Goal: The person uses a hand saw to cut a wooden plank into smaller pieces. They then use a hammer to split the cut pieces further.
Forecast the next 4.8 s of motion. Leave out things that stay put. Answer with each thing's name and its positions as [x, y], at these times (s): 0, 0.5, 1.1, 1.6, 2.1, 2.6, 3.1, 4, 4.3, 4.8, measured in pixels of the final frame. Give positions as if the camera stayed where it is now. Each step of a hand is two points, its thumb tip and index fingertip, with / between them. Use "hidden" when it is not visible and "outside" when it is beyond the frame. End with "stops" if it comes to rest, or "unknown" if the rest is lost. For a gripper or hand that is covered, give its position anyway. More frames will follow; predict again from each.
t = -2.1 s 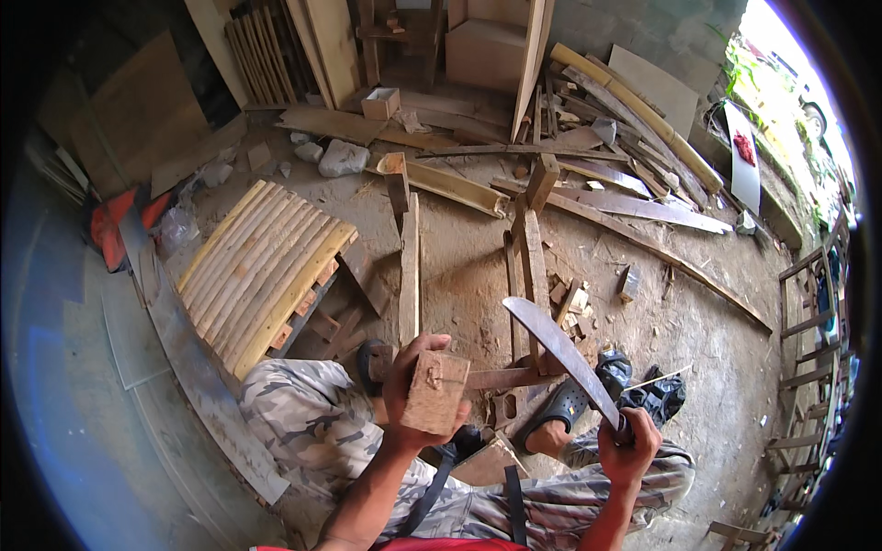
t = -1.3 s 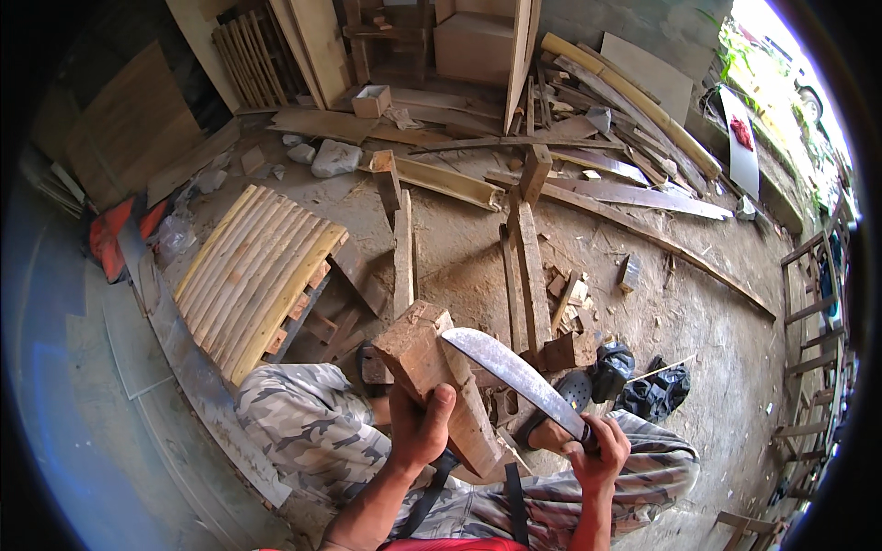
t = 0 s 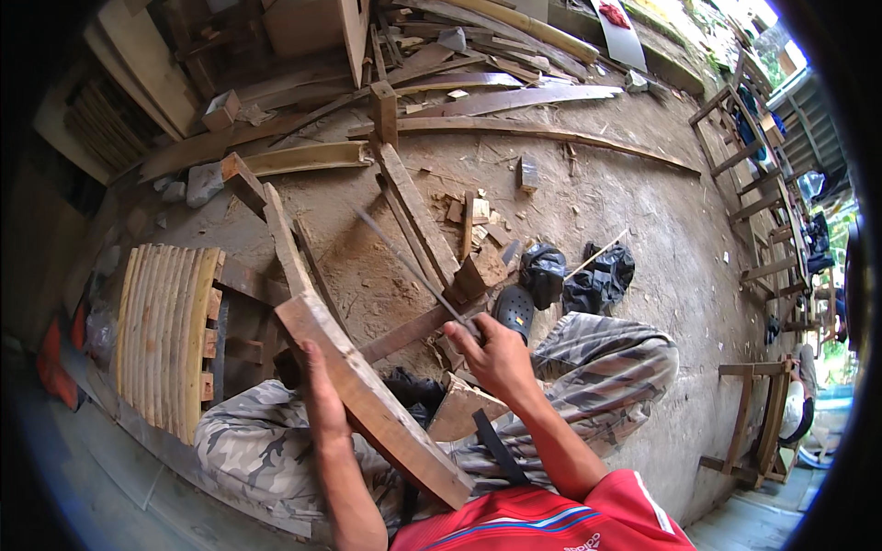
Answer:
thick brown wooden block: [372, 399] [368, 387] [374, 382] [392, 376] [387, 370] [387, 362] [394, 361] [323, 316] [377, 287] [391, 291]
machete: [413, 273] [419, 303] [421, 277] [532, 208] [508, 203] stops
hammer with wooden handle: [467, 230] [467, 230] [467, 230] [467, 230] [467, 230] [471, 239] [508, 163] [536, 243] [564, 230] [561, 257]
left hand: [298, 348]/[323, 342] [301, 331]/[314, 318] [308, 328]/[339, 325] [350, 315]/[377, 326] [368, 337]/[376, 339] [375, 341]/[386, 339] [397, 349]/[393, 332] [374, 298]/[361, 278] [436, 263]/[415, 262] [437, 270]/[410, 259]
right hand: [447, 327]/[470, 340] [427, 369]/[446, 353] [438, 369]/[454, 346] [512, 245]/[519, 256] [517, 251]/[521, 232] [471, 242]/[471, 237] [544, 191]/[558, 187] [539, 273]/[539, 293] [555, 267]/[557, 288] [546, 298]/[559, 292]

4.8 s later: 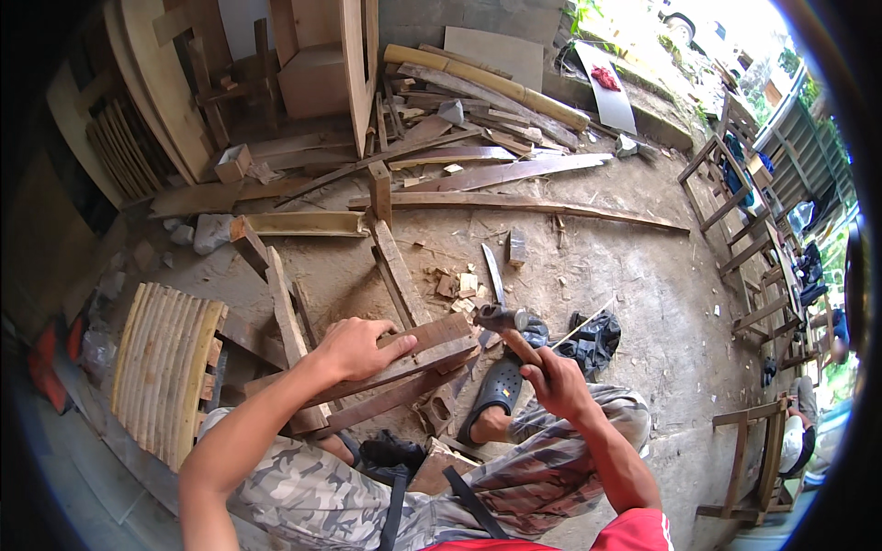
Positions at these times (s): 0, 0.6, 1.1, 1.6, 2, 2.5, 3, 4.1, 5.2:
hammer with wooden handle: [515, 339] [482, 333] [470, 332] [490, 322] [473, 336] [483, 340] [478, 356] [492, 363] [496, 352]
left hand: [416, 345]/[394, 333] [389, 395]/[364, 348] [387, 395]/[367, 347] [383, 394]/[363, 351] [382, 394]/[365, 351] [385, 393]/[368, 349] [386, 394]/[369, 350] [390, 393]/[374, 354] [391, 397]/[376, 354]
right hand: [518, 370]/[531, 365] [519, 355]/[541, 352] [530, 350]/[557, 343] [541, 346]/[565, 342] [529, 355]/[552, 350] [521, 366]/[545, 363] [523, 383]/[542, 382] [518, 383]/[541, 384] [528, 379]/[535, 367]

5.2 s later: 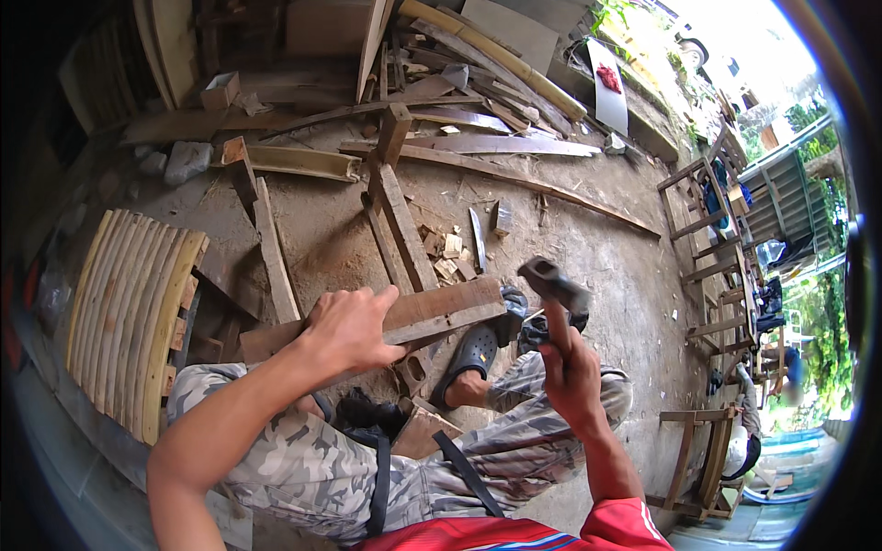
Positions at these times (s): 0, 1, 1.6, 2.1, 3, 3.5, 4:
hammer with wooden handle: [555, 311] [524, 321] [562, 325] [529, 326] [542, 322] [569, 338] [551, 316]
right hand: [540, 346]/[545, 335] [522, 352]/[538, 356] [532, 351]/[548, 352] [526, 357]/[539, 358] [532, 358]/[539, 357] [534, 362]/[541, 344] [538, 349]/[545, 357]

